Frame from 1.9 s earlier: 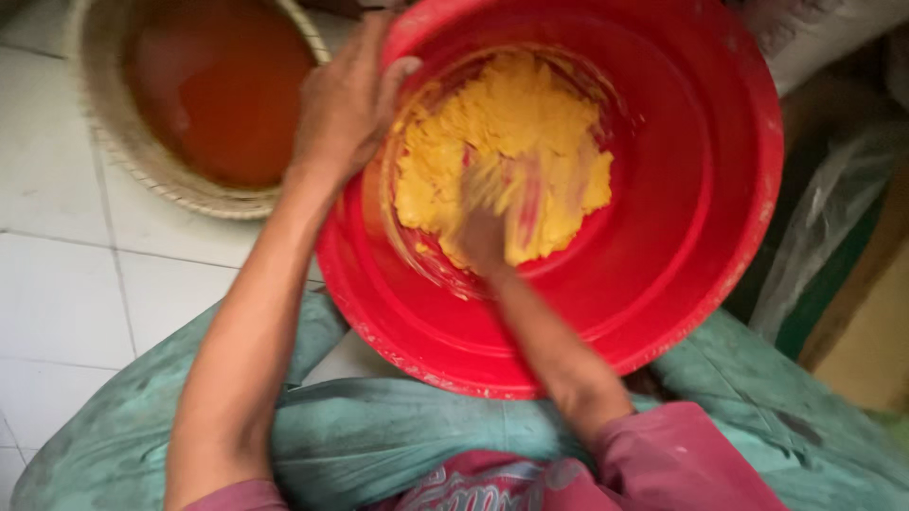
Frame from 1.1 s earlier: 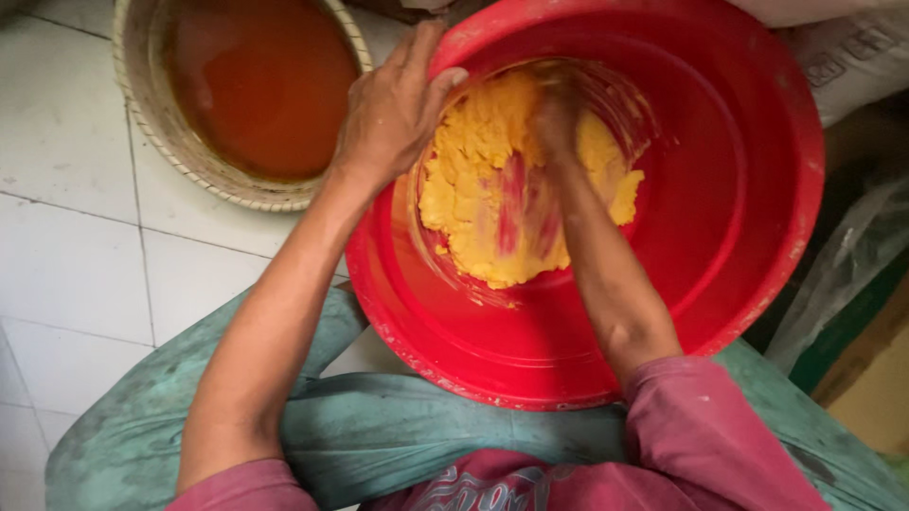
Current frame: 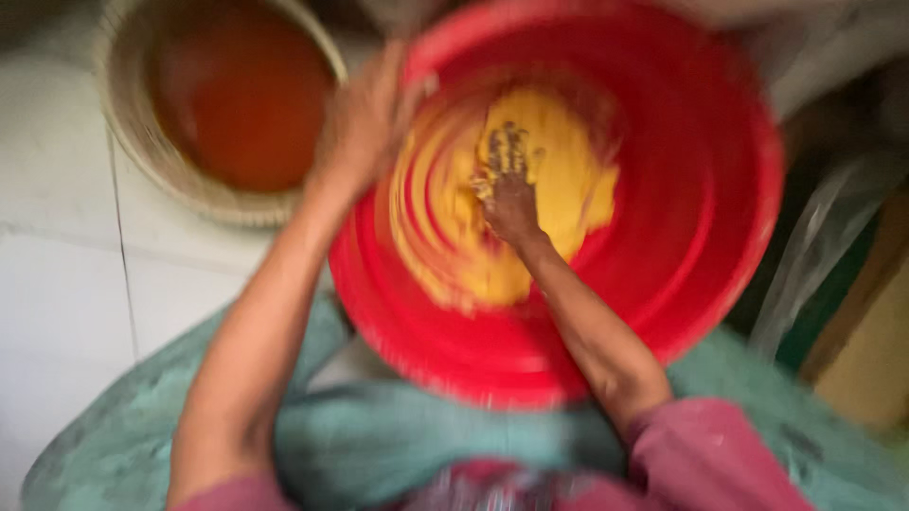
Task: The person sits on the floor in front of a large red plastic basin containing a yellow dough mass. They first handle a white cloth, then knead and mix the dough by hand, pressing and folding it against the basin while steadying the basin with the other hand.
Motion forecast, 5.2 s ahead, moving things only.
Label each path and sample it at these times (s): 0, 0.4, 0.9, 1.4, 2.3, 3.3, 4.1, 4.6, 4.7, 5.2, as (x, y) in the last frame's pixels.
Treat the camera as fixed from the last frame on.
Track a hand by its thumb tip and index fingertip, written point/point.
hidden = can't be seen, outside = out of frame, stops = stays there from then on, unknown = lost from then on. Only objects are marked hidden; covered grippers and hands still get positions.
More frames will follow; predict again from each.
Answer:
yellow dough: (520, 190) (519, 183) (507, 184) (505, 185) (503, 192) (514, 196) (498, 191) (499, 190) (506, 188) (511, 188)
left hand: (438, 73)/(415, 27) (439, 67)/(413, 9) (428, 73)/(409, 23) (435, 68)/(410, 16) (428, 88)/(406, 48) (432, 81)/(415, 30) (424, 80)/(403, 43) (424, 81)/(407, 36) stops
right hand: (473, 177)/(494, 125) (426, 151)/(454, 110) (509, 150)/(538, 102) (472, 143)/(501, 104) (505, 120)/(528, 104) (490, 168)/(491, 140) (522, 188)/(528, 146) (494, 166)/(521, 128) (491, 141)/(523, 100) (428, 152)/(463, 103)

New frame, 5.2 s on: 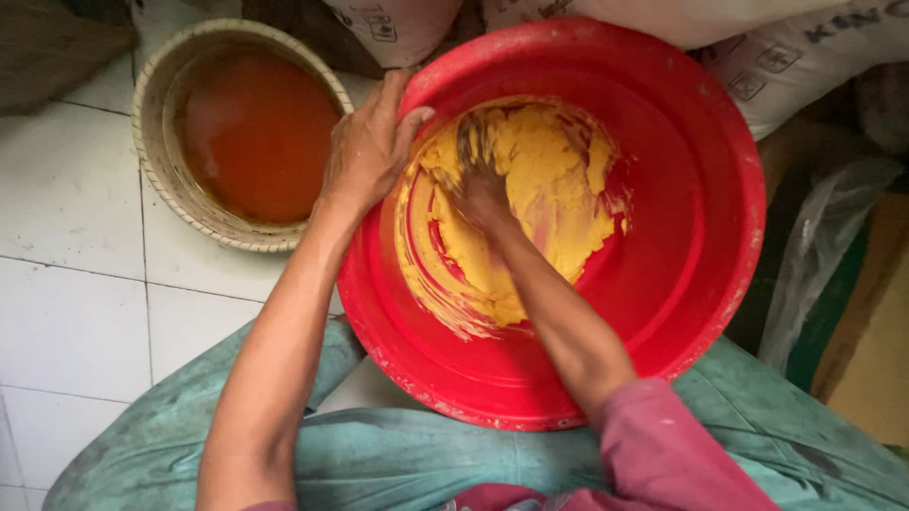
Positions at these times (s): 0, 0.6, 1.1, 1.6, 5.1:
left hand: (429, 107)/(408, 70) (429, 112)/(408, 81) (432, 112)/(410, 79) (429, 115)/(410, 71) (425, 114)/(404, 97)
right hand: (431, 179)/(463, 134) (422, 222)/(431, 204) (512, 209)/(518, 179) (442, 228)/(458, 211) (463, 226)/(471, 201)

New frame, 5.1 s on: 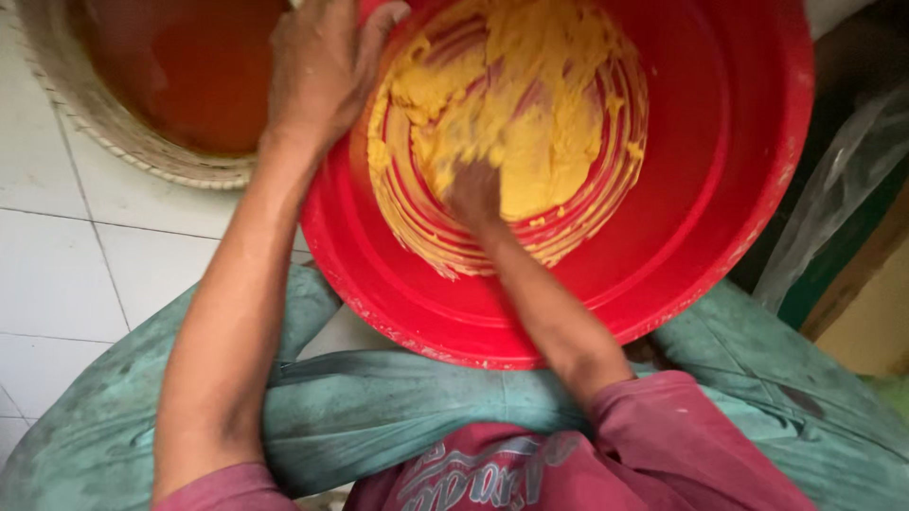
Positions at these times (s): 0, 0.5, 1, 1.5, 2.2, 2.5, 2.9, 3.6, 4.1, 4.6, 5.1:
left hand: (395, 5)/outside (386, 8)/outside (384, 14)/(365, 19) (395, 13)/outside outside outside (400, 10)/outside outside (392, 10)/outside unknown
right hand: (448, 149)/(457, 119) (511, 174)/(527, 150) (483, 180)/(491, 159) (454, 188)/(458, 158) (525, 36)/outside (421, 252)/(417, 234) (519, 175)/(537, 179) (420, 121)/(438, 121) (505, 76)/(526, 74) (482, 93)/(500, 91) (463, 114)/(486, 109)

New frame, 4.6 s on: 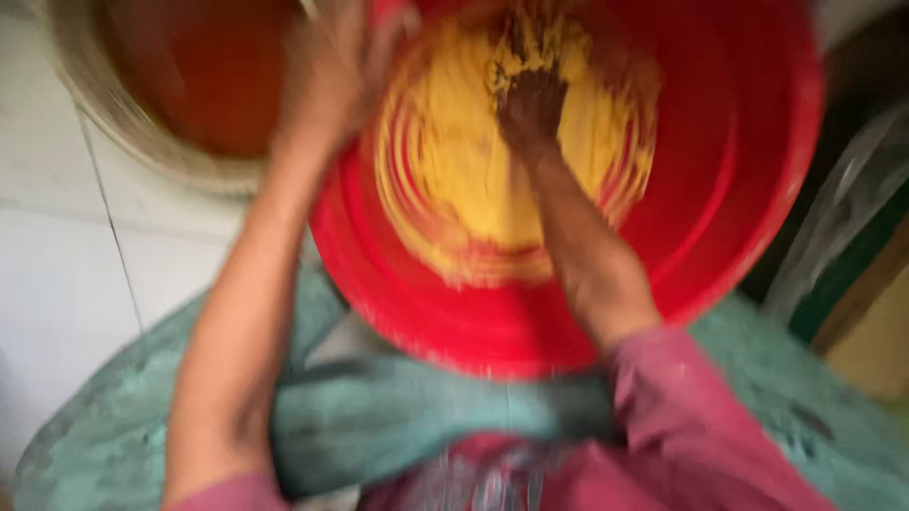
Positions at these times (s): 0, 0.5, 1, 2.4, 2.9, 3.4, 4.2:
right hand: (492, 102)/(510, 100) (472, 122)/(495, 118) (427, 123)/(442, 115) (517, 79)/(535, 61) (507, 86)/(526, 74) (429, 120)/(443, 116) (481, 188)/(498, 165)

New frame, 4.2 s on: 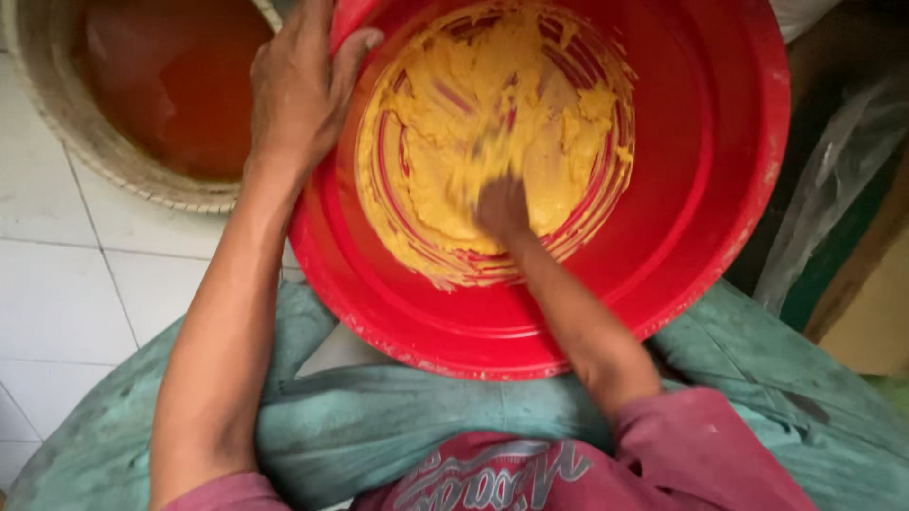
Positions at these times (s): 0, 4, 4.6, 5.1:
right hand: (469, 192)/(483, 167) (406, 141)/(416, 140) (506, 100)/(528, 77) (435, 116)/(450, 106)

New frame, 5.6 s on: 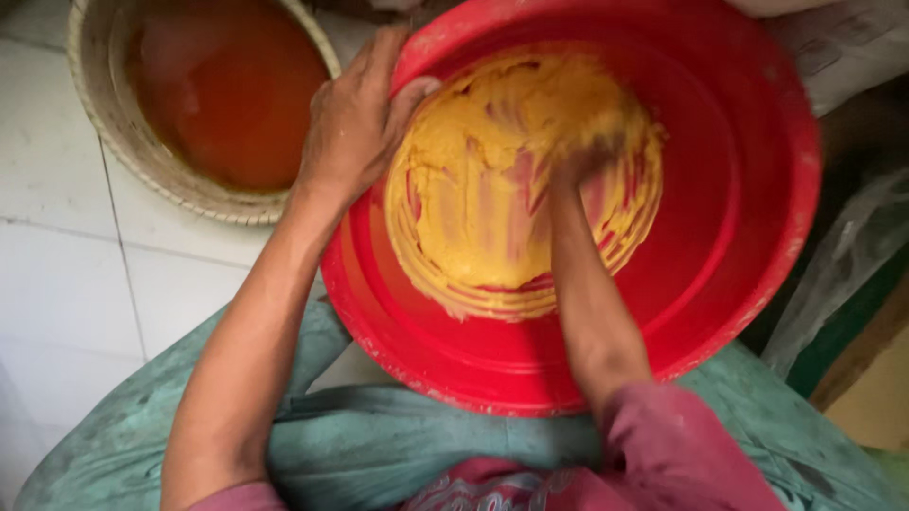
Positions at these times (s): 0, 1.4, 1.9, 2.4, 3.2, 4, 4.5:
yellow dough: (517, 179) (521, 184) (525, 176) (516, 186) (524, 183) (513, 195) (523, 200)
large red plastic basin: (568, 190) hidden hidden (562, 218) (561, 219) (559, 209) (561, 201)
right hand: (552, 135)/(572, 126) (489, 158)/(511, 145) (463, 162)/(479, 151) (548, 133)/(558, 110) (441, 199)/(456, 180) (470, 124)/(487, 113) (531, 229)/(544, 217)

